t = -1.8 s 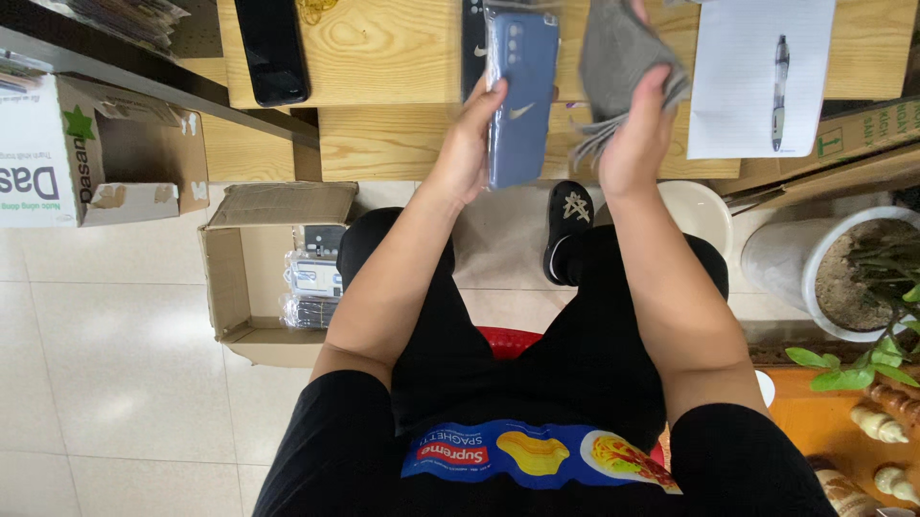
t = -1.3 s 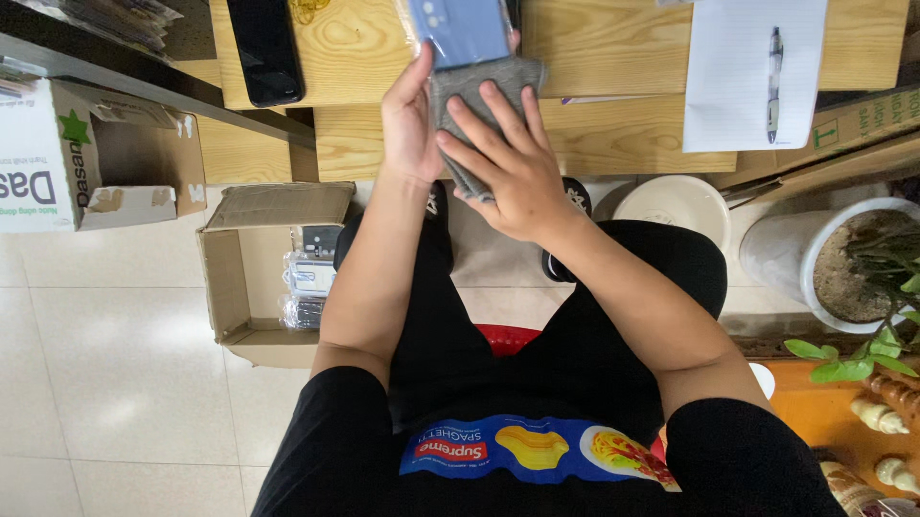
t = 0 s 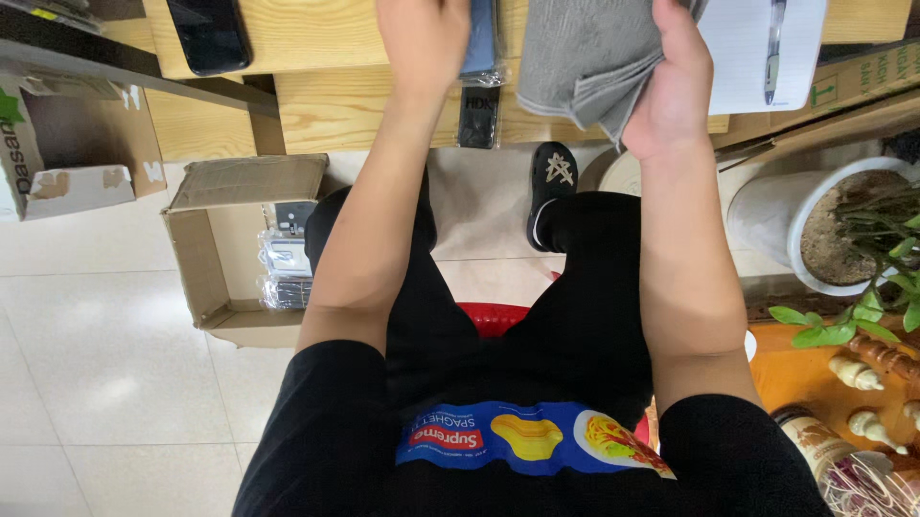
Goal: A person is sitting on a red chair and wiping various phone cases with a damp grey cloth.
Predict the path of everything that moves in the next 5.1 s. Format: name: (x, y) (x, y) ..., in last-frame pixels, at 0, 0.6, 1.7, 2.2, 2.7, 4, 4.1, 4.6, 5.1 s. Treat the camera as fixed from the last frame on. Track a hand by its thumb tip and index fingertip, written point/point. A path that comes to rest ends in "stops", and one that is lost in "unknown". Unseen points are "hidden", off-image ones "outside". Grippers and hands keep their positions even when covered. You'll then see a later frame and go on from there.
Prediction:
grey cloth: (586, 55) (532, 41) hidden hidden hidden (479, 83) (465, 92) (602, 33) (517, 24)
black HDK phone case in plastic wrap: (479, 115) (479, 115) (460, 42) (493, 41) (465, 41) outside outside (474, 35) (477, 59)
right hand: (663, 3)/outside (582, 31)/(562, 9) unknown

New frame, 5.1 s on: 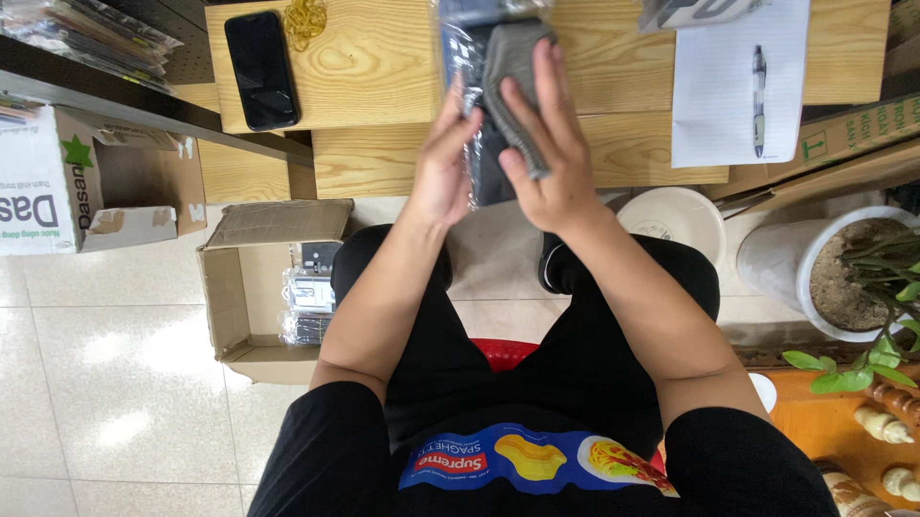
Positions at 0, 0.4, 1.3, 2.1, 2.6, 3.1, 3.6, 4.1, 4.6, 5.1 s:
grey cloth: (515, 83) (468, 150) (508, 115) (470, 172) (545, 143) (530, 153) (559, 130) (552, 132) (576, 96) (498, 139)
black HDK phone case in plastic wrap: (483, 112) (420, 63) (505, 59) (422, 87) (411, 67) (453, 73) (469, 87) (457, 82) (478, 91) (485, 73)
left hand: (488, 119)/(495, 69) (385, 64)/(377, 18) (443, 106)/(499, 100) (369, 64)/(400, 47) (358, 67)/(389, 39) (468, 91)/(463, 82) (488, 108)/(479, 100) (477, 101)/(471, 84) (460, 89)/(478, 75) (420, 90)/(518, 76)
right hand: (507, 156)/(515, 91) (475, 194)/(462, 155) (482, 186)/(465, 130) (468, 234)/(443, 217) (601, 127)/(570, 115) (547, 160)/(528, 139) (554, 144)/(541, 123) (560, 136)/(540, 120) (553, 166)/(553, 99) (465, 198)/(467, 138)

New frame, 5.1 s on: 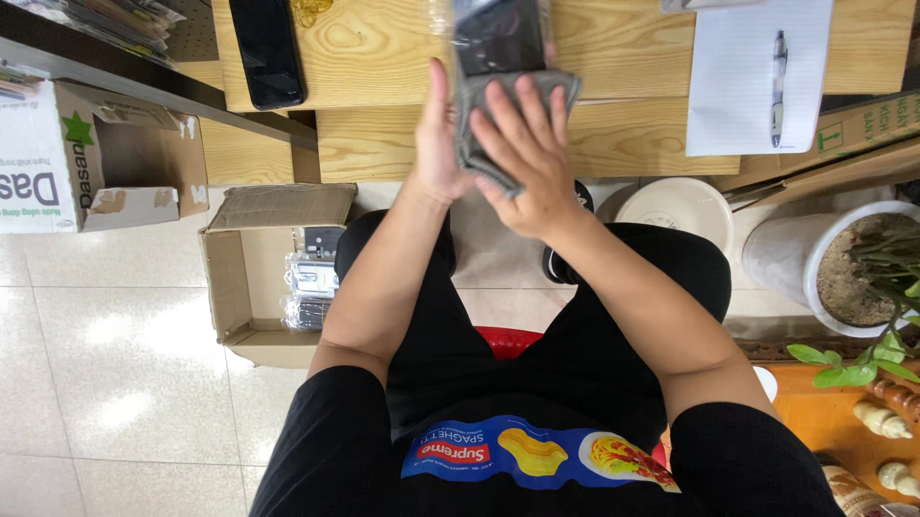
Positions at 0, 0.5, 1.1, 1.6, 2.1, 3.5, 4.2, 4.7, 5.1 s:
grey cloth: (510, 122) (556, 89) (541, 100) (570, 98) (549, 93) (532, 95) (540, 89) (579, 91) (531, 122)
black HDK phone case in plastic wrap: (500, 50) (530, 171) (519, 169) (511, 169) (514, 172) (517, 216) (510, 189) (502, 150) (514, 165)
left hand: (432, 67)/(535, 55) (535, 146)/(553, 123) (534, 158)/(546, 132) (523, 156)/(533, 83) (532, 151)/(538, 65) (533, 165)/(554, 105) (526, 172)/(537, 119) (506, 139)/(508, 41) (539, 147)/(533, 77)
right hand: (474, 183)/(478, 121) (547, 138)/(542, 74) (542, 149)/(515, 112) (588, 120)/(552, 103) (549, 143)/(542, 85) (531, 171)/(510, 101) (538, 161)/(516, 104) (619, 83)/(616, 84) (542, 147)/(531, 83)

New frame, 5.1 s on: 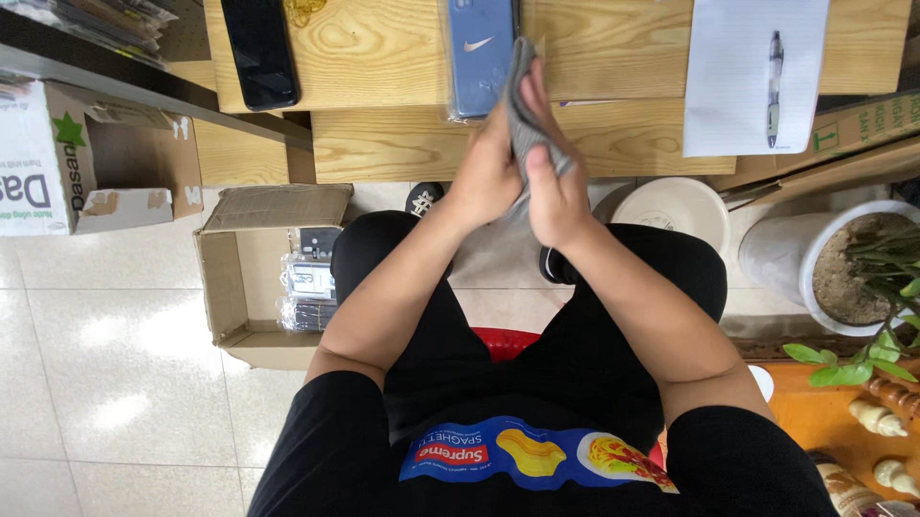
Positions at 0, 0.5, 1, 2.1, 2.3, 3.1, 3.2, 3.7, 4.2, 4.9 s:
grey cloth: (526, 126) (570, 97) (531, 99) (581, 123) (585, 101) (576, 96) (588, 86) (544, 86) (588, 92) (540, 116)
black HDK phone case in plastic wrap: (509, 169) (525, 188) (518, 202) (484, 174) (492, 169) (498, 182) (492, 170) (512, 185) (518, 193) (513, 226)
left hand: (535, 150)/(529, 80) (535, 177)/(561, 91) (537, 162)/(547, 119) (486, 146)/(490, 44) (498, 147)/(507, 55) (509, 161)/(513, 61) (501, 148)/(498, 53) (516, 169)/(528, 80) (533, 163)/(549, 93) (466, 112)/(543, 93)
right hand: (537, 152)/(527, 87) (604, 78)/(570, 71) (531, 169)/(502, 109) (612, 90)/(583, 94) (593, 135)/(565, 98) (611, 72)/(587, 79) (630, 72)/(601, 68) (546, 126)/(550, 65) (616, 88)/(600, 72) (513, 188)/(502, 116)

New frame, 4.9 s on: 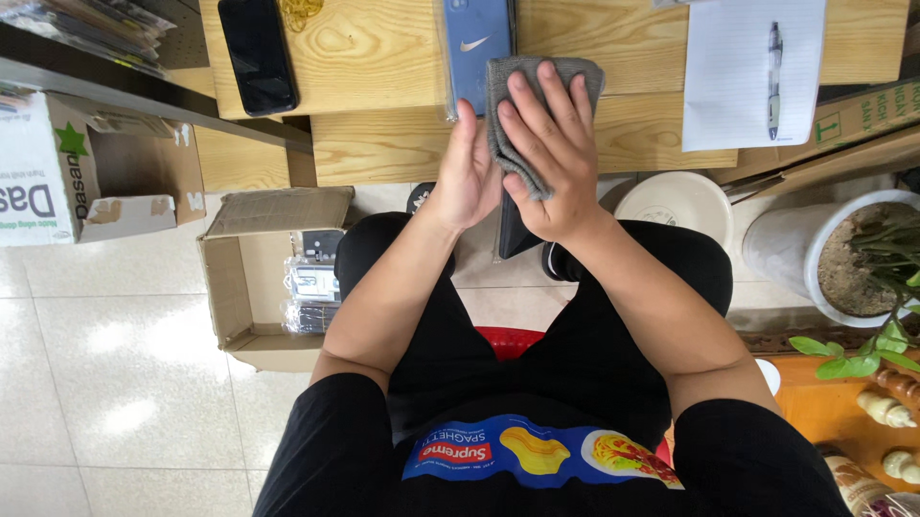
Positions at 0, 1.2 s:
grey cloth: (538, 112) (582, 72)
black HDK phone case in plastic wrap: (513, 223) (537, 173)
left hand: (463, 110)/(540, 89) (553, 162)/(558, 96)
right hand: (512, 184)/(499, 113) (593, 71)/(570, 54)

